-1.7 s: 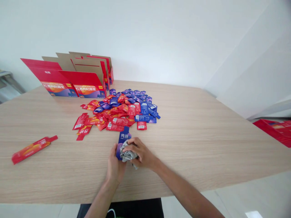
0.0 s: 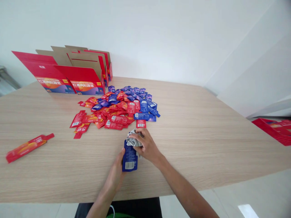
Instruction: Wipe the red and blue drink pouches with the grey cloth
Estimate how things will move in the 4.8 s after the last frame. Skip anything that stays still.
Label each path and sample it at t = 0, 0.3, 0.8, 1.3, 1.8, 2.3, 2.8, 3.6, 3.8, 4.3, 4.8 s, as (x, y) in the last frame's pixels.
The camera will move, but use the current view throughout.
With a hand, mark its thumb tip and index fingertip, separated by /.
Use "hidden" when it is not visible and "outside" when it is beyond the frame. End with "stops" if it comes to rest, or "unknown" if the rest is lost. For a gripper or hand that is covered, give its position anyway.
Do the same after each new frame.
grey cloth: (135, 140) (126, 158) (132, 145) (130, 146) (137, 139) (139, 137) (144, 132) (142, 134) (136, 141) (133, 146) (130, 154)
blue drink pouch: (130, 156) (122, 143) (127, 154) (121, 157) (70, 150) (53, 142) (40, 148) stops
red drink pouch: (120, 120) (120, 120) (120, 120) (120, 120) (120, 120) (120, 120) (123, 120) (130, 135) (133, 147) (128, 139) (126, 139)
left hand: (124, 149)/(130, 146) (118, 143)/(125, 140) (122, 148)/(128, 144) (120, 149)/(126, 146) (78, 150)/(61, 138) (60, 142)/(59, 134) (121, 124)/(121, 116) (128, 129)/(132, 129) (130, 133)/(139, 137) (126, 133)/(135, 140) (123, 135)/(133, 141)
right hand: (132, 145)/(128, 139) (126, 162)/(121, 159) (130, 150)/(124, 145) (128, 151)/(122, 144) (138, 141)/(133, 133) (138, 138)/(135, 130) (144, 133)/(140, 125) (141, 136)/(140, 126) (135, 142)/(131, 136) (130, 150)/(127, 145) (127, 158)/(125, 153)

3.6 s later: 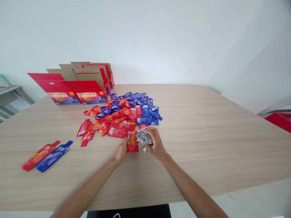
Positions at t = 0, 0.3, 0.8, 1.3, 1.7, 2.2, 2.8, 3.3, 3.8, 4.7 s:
grey cloth: (144, 139) (139, 146) (136, 152) (134, 159) (139, 147) (141, 143) (141, 145) (137, 147) (138, 146) (146, 138)
red drink pouch: (132, 140) (136, 152) (128, 145) (127, 145) (131, 155) (132, 155) (131, 149) (130, 150) (127, 147) (70, 150)
left hand: (131, 135)/(134, 135) (133, 139)/(142, 142) (128, 139)/(138, 146) (126, 141)/(137, 146) (130, 144)/(140, 144) (132, 145)/(141, 146) (134, 143)/(135, 137) (128, 141)/(136, 141) (130, 142)/(134, 138) (72, 151)/(67, 145)
right hand: (144, 141)/(142, 131) (138, 147)/(134, 141) (134, 156)/(130, 151) (131, 163)/(128, 159) (137, 150)/(133, 145) (140, 145)/(136, 139) (140, 148)/(135, 142) (138, 150)/(132, 146) (138, 148)/(132, 144) (148, 138)/(143, 132)

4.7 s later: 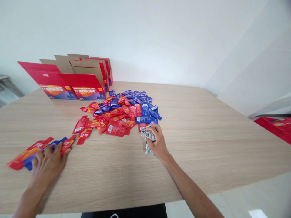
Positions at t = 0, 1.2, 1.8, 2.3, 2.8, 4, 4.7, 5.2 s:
grey cloth: (147, 137) (147, 137) (139, 147) (145, 140) (142, 143) (144, 143) (142, 142) (141, 144)
red drink pouch: (66, 147) (65, 153) stops
red drink pouch: (115, 130) (127, 135) (135, 141) (136, 150) (134, 151) (135, 143) (135, 147) (132, 144)
left hand: (67, 149)/(62, 142) (126, 139)/(127, 127) (133, 138)/(139, 141) (134, 144)/(141, 152) (132, 142)/(140, 144) (133, 139)/(139, 139) (134, 138)/(142, 141) (132, 136)/(141, 138)
right hand: (148, 137)/(144, 131) (147, 139)/(143, 132) (136, 152)/(132, 147) (144, 141)/(141, 135) (141, 145)/(136, 140) (142, 145)/(139, 142) (142, 143)/(137, 139) (140, 146)/(134, 141)

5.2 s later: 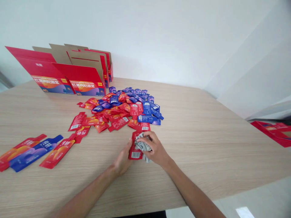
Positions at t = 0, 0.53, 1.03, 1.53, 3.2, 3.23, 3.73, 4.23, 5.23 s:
grey cloth: (144, 145) (142, 151) (144, 146) (164, 131) (145, 146) (147, 144) (139, 156) (145, 146) (145, 145)
red drink pouch: (136, 146) (104, 135) (53, 144) (48, 152) stops
blue drink pouch: (145, 119) (145, 119) (145, 119) (145, 119) (139, 146) (140, 147) (136, 138) (137, 138) (139, 139)
left hand: (135, 136)/(143, 139) (114, 133)/(114, 126) (58, 142)/(49, 140) (134, 127)/(137, 121) (137, 138)/(142, 142) (138, 139)/(143, 143) (135, 137)/(139, 144) unknown
right hand: (142, 147)/(137, 142) (140, 153)/(135, 149) (142, 149)/(139, 145) (162, 130)/(161, 123) (143, 147)/(139, 142) (145, 144)/(141, 139) (137, 157)/(133, 153) (143, 147)/(138, 143) (143, 147)/(137, 143)

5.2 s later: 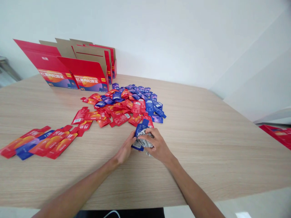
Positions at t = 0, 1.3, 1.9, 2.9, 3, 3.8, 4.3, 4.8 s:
grey cloth: (145, 141) (150, 137) (153, 136) (156, 135) (157, 133) (161, 130) stops
blue drink pouch: (140, 135) (142, 140) (141, 137) (51, 133) (50, 134) (36, 142) stops
blue drink pouch: (150, 107) (150, 107) (150, 107) (150, 107) (150, 107) (150, 105) (149, 108) (142, 110)
left hand: (137, 137)/(141, 131) (138, 136)/(145, 134) (143, 140)/(143, 133) (55, 139)/(59, 130) (64, 135)/(66, 127) (153, 113)/(149, 105) (148, 115)/(149, 112) (145, 111)/(144, 111)
right hand: (143, 143)/(138, 139) (148, 138)/(143, 134) (153, 135)/(147, 129) (155, 134)/(151, 126) (156, 133)/(151, 126) (161, 128)/(158, 121) stops

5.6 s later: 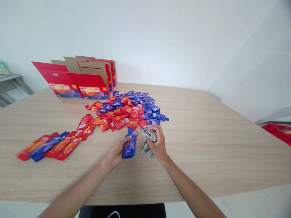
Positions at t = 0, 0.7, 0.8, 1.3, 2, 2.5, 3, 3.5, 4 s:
grey cloth: (149, 138) (134, 154) (137, 147) (137, 150) (148, 145) (145, 148) (140, 143) (142, 144) (137, 155)
blue drink pouch: (130, 145) (132, 140) (133, 145) (133, 144) (132, 143) (128, 146) (135, 148) (134, 148) (132, 142)
left hand: (132, 138)/(135, 133) (130, 130)/(139, 130) (132, 134)/(141, 134) (133, 133)/(140, 131) (130, 131)/(135, 135) (134, 134)/(137, 136) (132, 134)/(141, 137) (132, 134)/(141, 138) (129, 132)/(140, 135)
right hand: (148, 136)/(148, 131) (132, 157)/(129, 153) (135, 150)/(132, 145) (135, 154)/(132, 150) (146, 136)/(145, 131) (143, 138)/(142, 134) (140, 145)/(136, 139) (142, 145)/(136, 140) (135, 160)/(131, 156)

